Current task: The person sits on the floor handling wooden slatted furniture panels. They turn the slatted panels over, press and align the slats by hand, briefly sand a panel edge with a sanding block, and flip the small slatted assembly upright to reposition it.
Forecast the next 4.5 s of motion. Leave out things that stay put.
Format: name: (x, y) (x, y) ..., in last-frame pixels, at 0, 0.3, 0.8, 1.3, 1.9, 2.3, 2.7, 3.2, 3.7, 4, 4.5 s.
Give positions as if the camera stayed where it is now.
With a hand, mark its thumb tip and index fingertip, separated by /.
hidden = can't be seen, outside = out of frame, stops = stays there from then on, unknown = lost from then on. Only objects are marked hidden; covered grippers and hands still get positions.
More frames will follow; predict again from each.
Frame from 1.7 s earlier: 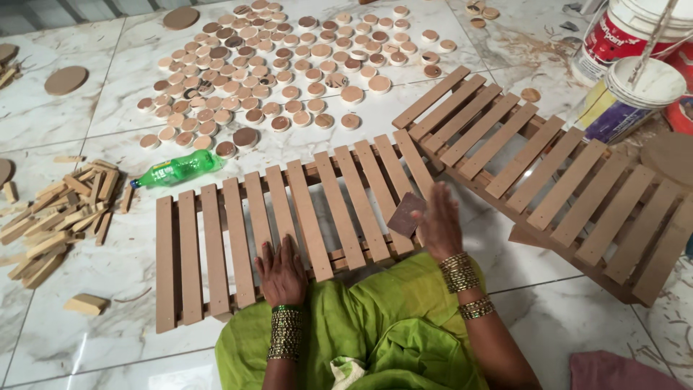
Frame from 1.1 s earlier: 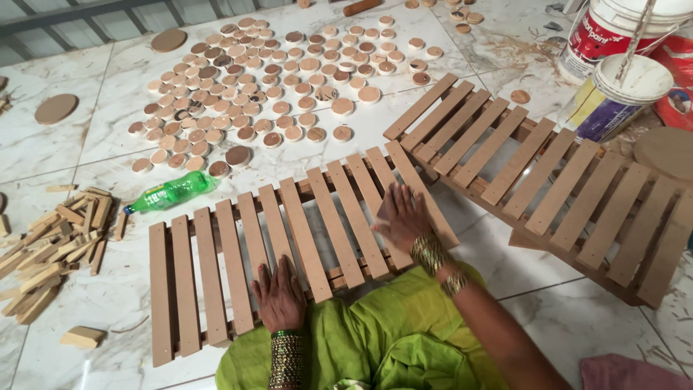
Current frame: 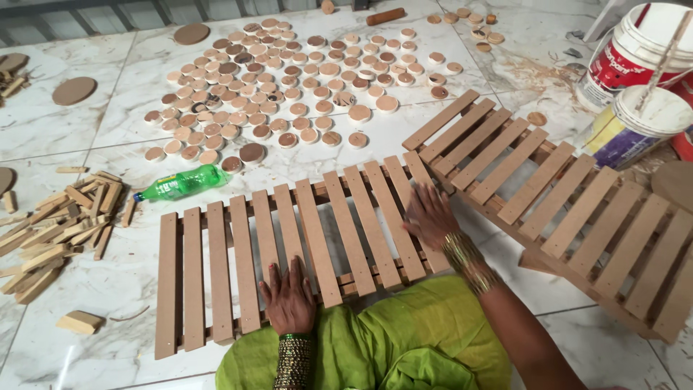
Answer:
small wooden slatted bench: (303, 247) (299, 251) (309, 244) (313, 241) (314, 240) stops
dark brown sandpaper piece: (420, 206) (411, 232) (392, 285) (375, 289) (355, 293) (356, 294) (354, 293) hidden hidden hidden hidden
left hand: (305, 278)/(292, 255) (304, 277)/(293, 255) (308, 278)/(293, 255) (306, 277)/(293, 255) (294, 270)/(269, 252) (263, 271)/(238, 256) (262, 269)/(237, 254) unknown
right hand: (400, 223)/(413, 187) (371, 177)/(390, 143) (381, 323)/(374, 266) (314, 199)/(321, 161) (346, 327)/(334, 273) (321, 289)/(313, 244) (343, 316)/(336, 263) (345, 277)/(331, 253) (306, 256)/(299, 229) (300, 244)/(296, 216) (324, 291)/(318, 259)

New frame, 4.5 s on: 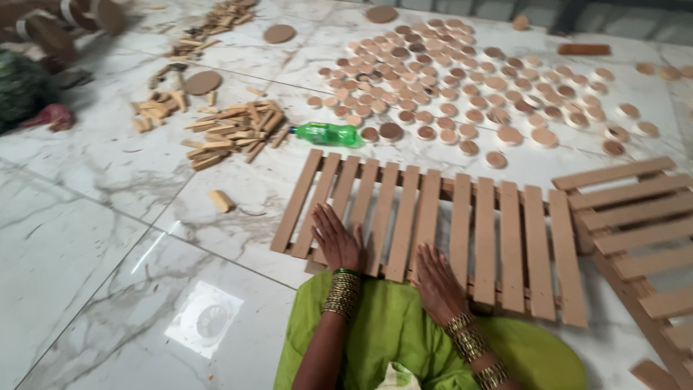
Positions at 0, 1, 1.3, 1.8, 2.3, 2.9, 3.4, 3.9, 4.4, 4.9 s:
left hand: (357, 224)/(324, 205) (360, 231)/(347, 211) (360, 234)/(348, 214) (360, 231)/(347, 211) (338, 217)/(324, 198) (334, 217)/(318, 199) (333, 210)/(315, 195) (330, 216)/(315, 202) (318, 225)/(305, 209) (339, 233)/(318, 210)
right hand: (411, 279)/(420, 248) (385, 283)/(389, 252) (388, 234)/(391, 210) (378, 184)/(381, 164) (363, 276)/(354, 252) (350, 173)/(353, 148) (344, 257)/(340, 230) (344, 244)/(339, 221) (318, 231)/(309, 205) (332, 176)/(331, 154)

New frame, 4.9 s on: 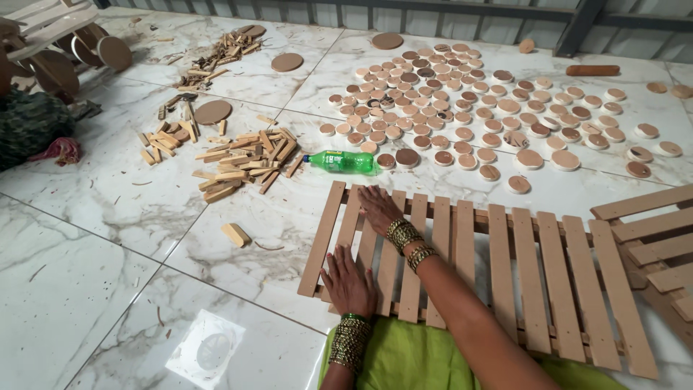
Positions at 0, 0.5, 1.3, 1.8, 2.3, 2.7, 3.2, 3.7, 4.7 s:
small wooden slatted bench: (466, 268) (464, 263) (449, 262) (445, 267) (437, 251) (440, 231) (438, 219) (443, 209) (439, 214)
dark brown sandpaper piece: hidden hidden outside (619, 373) (634, 315) (555, 299) (542, 275) (540, 251) (538, 238)
left hand: (368, 270)/(345, 245) (360, 262)/(337, 243) (381, 286)/(391, 289) (374, 297)/(387, 291) (378, 258)/(386, 257) (390, 224)/(398, 218) (370, 241)/(367, 234) (340, 247)/(321, 224) (342, 233)/(330, 223)
right hand: (357, 209)/(355, 186) (401, 327)/(389, 298) outside/(686, 375) (648, 362)/(626, 363) (636, 308)/(615, 306) (547, 295)/(567, 280) (520, 272)/(558, 262) (516, 250)/(553, 240) (516, 236)/(554, 226)

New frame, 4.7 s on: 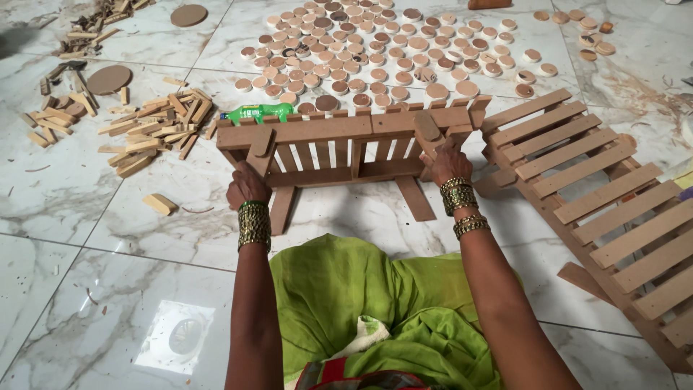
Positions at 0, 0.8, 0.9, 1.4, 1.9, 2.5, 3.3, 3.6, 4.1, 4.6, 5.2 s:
small wooden slatted bench: (349, 144) (347, 163) stops
dark brown sandpaper piece: (435, 153) (441, 132) (419, 131) (302, 163) (379, 142) (395, 138) (353, 151) (302, 162) (375, 141) (399, 136) (429, 123)
left hand: (261, 177)/(246, 168) (282, 218)/(250, 204) stops
right hand: (417, 154)/(447, 141) (442, 135)/(444, 121) (420, 136)/(421, 118) (306, 179)/(293, 161) (371, 155)/(369, 137) (389, 151)/(386, 134) (357, 168)/(345, 142) (315, 182)/(288, 162) (380, 162)/(366, 137) (406, 138)/(399, 130) (444, 131)/(430, 121)

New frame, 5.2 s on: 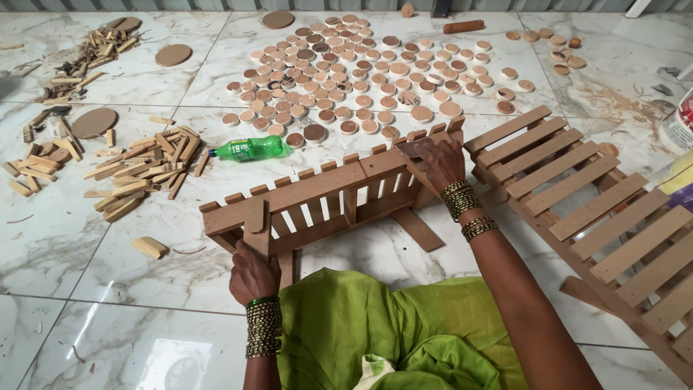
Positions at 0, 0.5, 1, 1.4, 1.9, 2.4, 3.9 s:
dark brown sandpaper piece: (417, 148) (435, 145) (433, 142) (435, 141) (443, 137) (439, 140) (435, 179)
right hand: (432, 155)/(418, 146) (439, 152)/(433, 138) (443, 156)/(417, 135) (444, 160)/(419, 138) (450, 161)/(430, 139) (443, 157)/(423, 143) (440, 195)/(434, 175)

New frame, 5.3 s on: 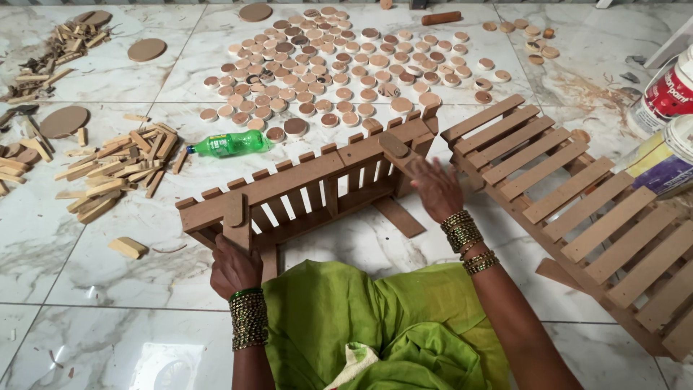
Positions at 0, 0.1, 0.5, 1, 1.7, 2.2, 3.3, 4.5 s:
dark brown sandpaper piece: (418, 170) (423, 172) (431, 173) (317, 200) (245, 280) (251, 252) (360, 150) (344, 163)
left hand: (255, 250)/(220, 236) (256, 251)/(220, 237) (260, 243)/(229, 244) (246, 246)/(237, 239) (230, 266)/(244, 251) (228, 258)/(239, 240) (236, 253)/(237, 244) (235, 251)/(234, 243)
right hand: (413, 185)/(415, 163) (411, 189)/(416, 163) (428, 187)/(422, 163) (329, 210)/(309, 202) (275, 286)/(237, 286) (288, 254)/(242, 257) (369, 166)/(358, 141) (361, 176)/(336, 160)

